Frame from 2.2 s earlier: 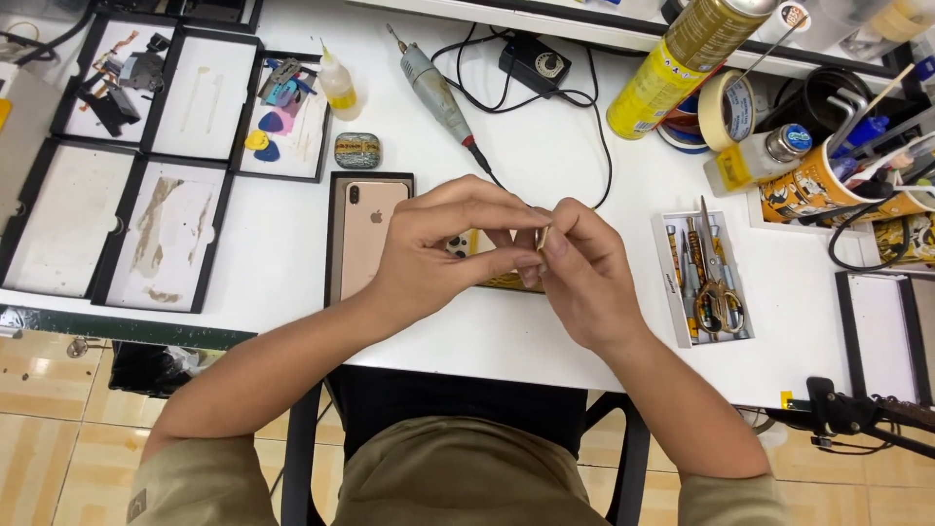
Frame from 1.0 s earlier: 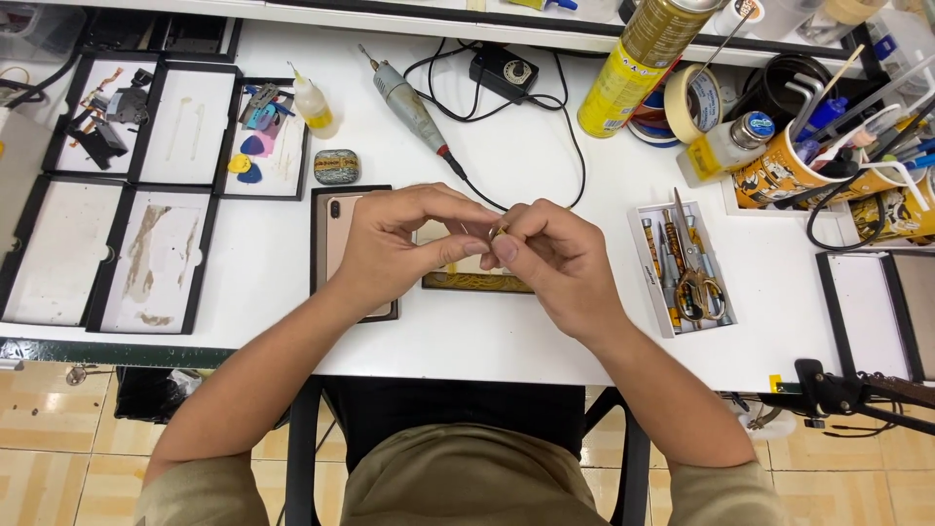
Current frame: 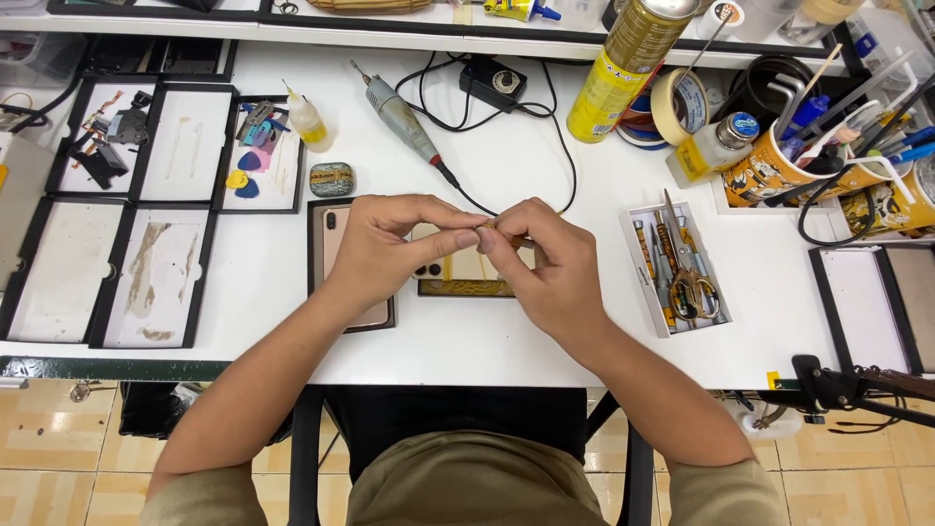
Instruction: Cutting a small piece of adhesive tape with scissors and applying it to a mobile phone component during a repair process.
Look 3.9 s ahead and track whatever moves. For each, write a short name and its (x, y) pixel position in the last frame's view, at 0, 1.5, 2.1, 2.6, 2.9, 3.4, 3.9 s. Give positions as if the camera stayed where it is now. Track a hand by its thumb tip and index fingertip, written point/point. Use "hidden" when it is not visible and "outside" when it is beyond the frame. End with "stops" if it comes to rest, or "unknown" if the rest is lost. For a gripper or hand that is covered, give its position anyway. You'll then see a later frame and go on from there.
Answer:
metal scalpel with yellow-taped handle: (489, 225) (468, 219) (478, 218) (472, 229) (465, 233) (479, 222) (471, 212)
left hand: (476, 240)/(480, 222) (456, 213)/(461, 199) (437, 191)/(442, 176) (467, 239)/(465, 222) (466, 237)/(462, 230) (457, 214)/(455, 208) (471, 218)/(449, 155)
right hand: (485, 233)/(496, 256) (472, 226)/(479, 243) (485, 230)/(476, 218) (492, 231)/(476, 224) (489, 232)/(470, 224) (491, 230)/(482, 229) (481, 225)/(474, 219)

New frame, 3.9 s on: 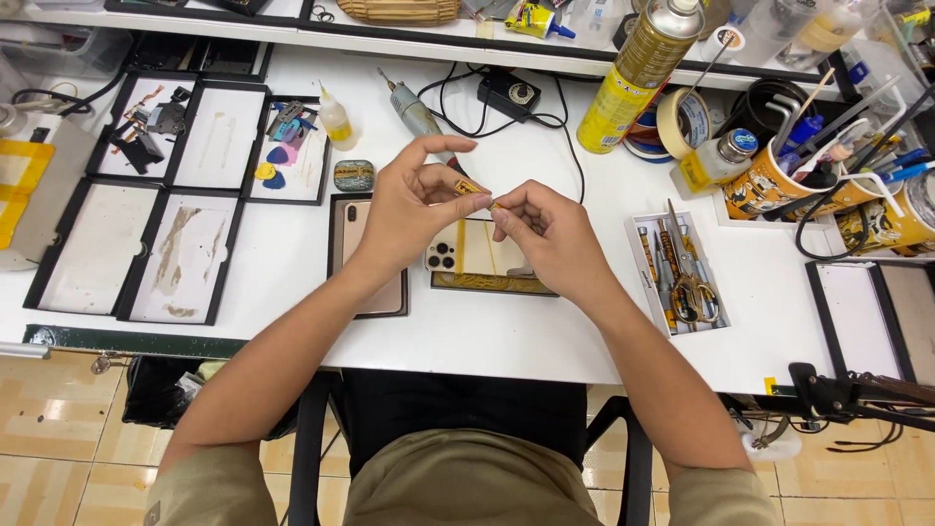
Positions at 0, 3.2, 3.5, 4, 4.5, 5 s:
metal scalpel with yellow-taped handle: (489, 200) (465, 167) (470, 181) (458, 163) (429, 145) (414, 149)
gold-handled scissors: (685, 275) (685, 275) (685, 275) (706, 260) (535, 241) (513, 265)
left hand: (490, 204)/(472, 146) (473, 195)/(470, 173) (476, 210)/(471, 177) (473, 211)/(468, 176) (453, 198)/(443, 160) (445, 187)/(440, 153)
right hand: (497, 213)/(491, 207) (922, 178)/(894, 152) (760, 274)/(757, 246) (703, 288)/(709, 262) (521, 293)/(521, 258) (487, 299)/(494, 264)

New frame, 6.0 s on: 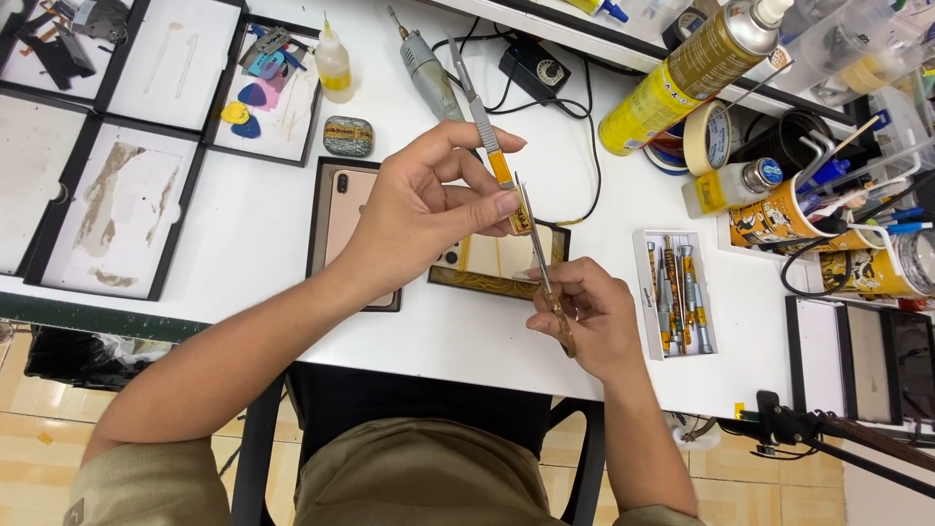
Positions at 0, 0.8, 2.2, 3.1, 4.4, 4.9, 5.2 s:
metal scalpel with yellow-taped handle: (491, 145) (496, 145) (495, 153) (541, 203) (574, 207) (573, 204) (577, 197)
gold-handled scissors: (546, 278) (554, 286) (618, 239) (620, 174) (645, 196) (644, 189) (645, 185)
left hand: (515, 202)/(515, 148) (514, 210)/(508, 156) (523, 208)/(524, 194) (537, 281)/(545, 266) (142, 409)/(168, 392) (150, 369)/(178, 371) (116, 408)/(182, 385)
right hand: (527, 324)/(535, 277) (532, 324)/(543, 280) (602, 250)/(637, 224) (554, 198)/(591, 175) (594, 189)/(628, 187) stops

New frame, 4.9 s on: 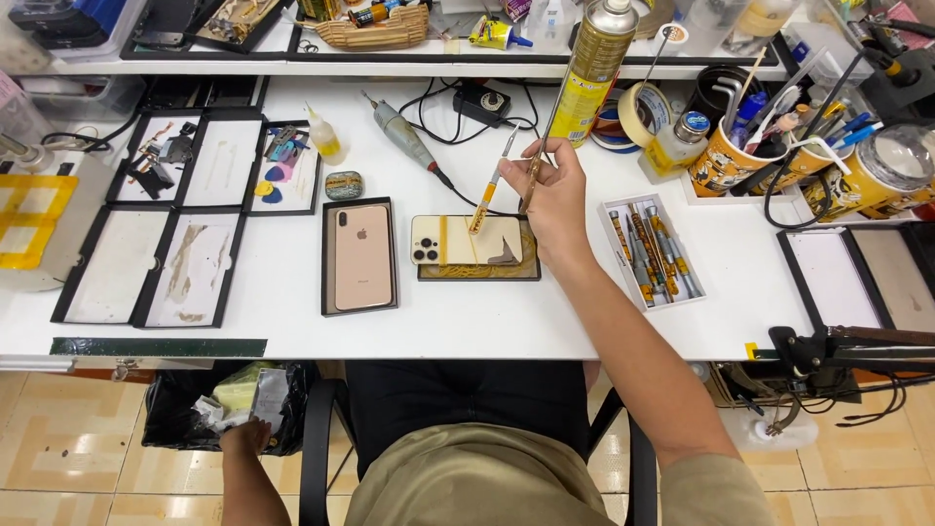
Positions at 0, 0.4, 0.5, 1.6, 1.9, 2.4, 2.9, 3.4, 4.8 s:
metal scalpel with yellow-taped handle: (494, 180) (495, 174) (494, 174) (506, 173) (515, 180) (513, 175) (439, 184) (457, 218) (486, 291)
gold-handled scissors: (539, 153) (539, 150) (538, 150) (568, 143) (581, 145) (581, 148) (561, 157) (554, 160) (520, 327)
left hand: (240, 430)/(263, 431) (215, 457)/(264, 437) (249, 423)/(234, 428) (337, 408)/(319, 432) (494, 277)/(457, 234) (498, 199)/(493, 198) (466, 227)/(471, 232) (449, 171)/(450, 158) (467, 255)/(464, 253)
right hand: (500, 162)/(527, 154) (502, 159)/(528, 153) (502, 161)/(528, 154) (522, 157)/(551, 151) (538, 147)/(558, 146) (539, 148)/(561, 150) (547, 155)/(544, 174) (518, 191)/(519, 162) (504, 340)/(499, 303)

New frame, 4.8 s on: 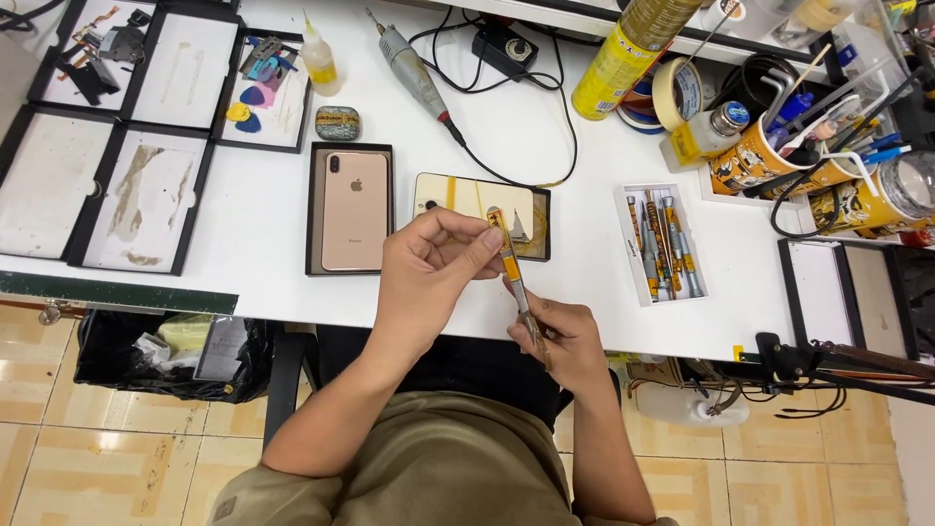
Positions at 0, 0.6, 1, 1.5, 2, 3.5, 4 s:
metal scalpel with yellow-taped handle: (514, 279) (515, 282) (515, 286) (511, 288) (499, 291) (490, 134) (455, 158)
gold-handled scissors: (529, 313) (530, 311) (528, 309) (525, 303) (525, 286) (549, 176) (681, 228)
left hand: (499, 235)/(492, 230) (499, 237)/(491, 235) (497, 240)/(490, 237) (499, 244)/(492, 239) (490, 241)/(485, 235) (497, 146)/(493, 142) (489, 109)/(486, 115)
right hand: (510, 325)/(510, 285) (512, 322)/(513, 284) (511, 320)/(511, 281) (505, 315)/(507, 275) (515, 310)/(514, 270) (574, 197)/(561, 156) (683, 263)/(685, 227)

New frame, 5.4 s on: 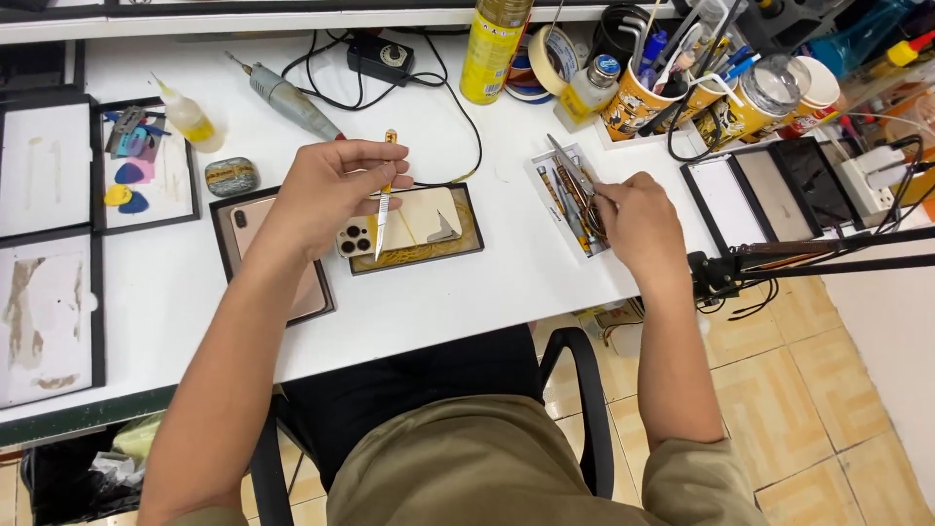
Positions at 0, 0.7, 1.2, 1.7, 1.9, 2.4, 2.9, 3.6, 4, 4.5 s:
metal scalpel with yellow-taped handle: (384, 200) (345, 183) (348, 172) (367, 161) (375, 165) (399, 173) (397, 178) (405, 178) (409, 179) (421, 161)
left hand: (395, 175)/(404, 153) (350, 155)/(356, 128) (348, 141)/(328, 102) (358, 133)/(347, 100) (362, 134)/(346, 103) (394, 149)/(379, 115) (374, 143)/(365, 140) (376, 142)/(367, 142) (373, 154)/(375, 149) (400, 159)/(366, 135)
right hand: (596, 202)/(597, 187) (457, 211)/(459, 206) (310, 525)/(282, 506) (384, 157)/(375, 138) (400, 149)/(390, 120) (400, 188)/(395, 164) (405, 188)/(404, 185) (412, 184)/(411, 185) (419, 184)/(416, 184) (423, 176)/(422, 171)

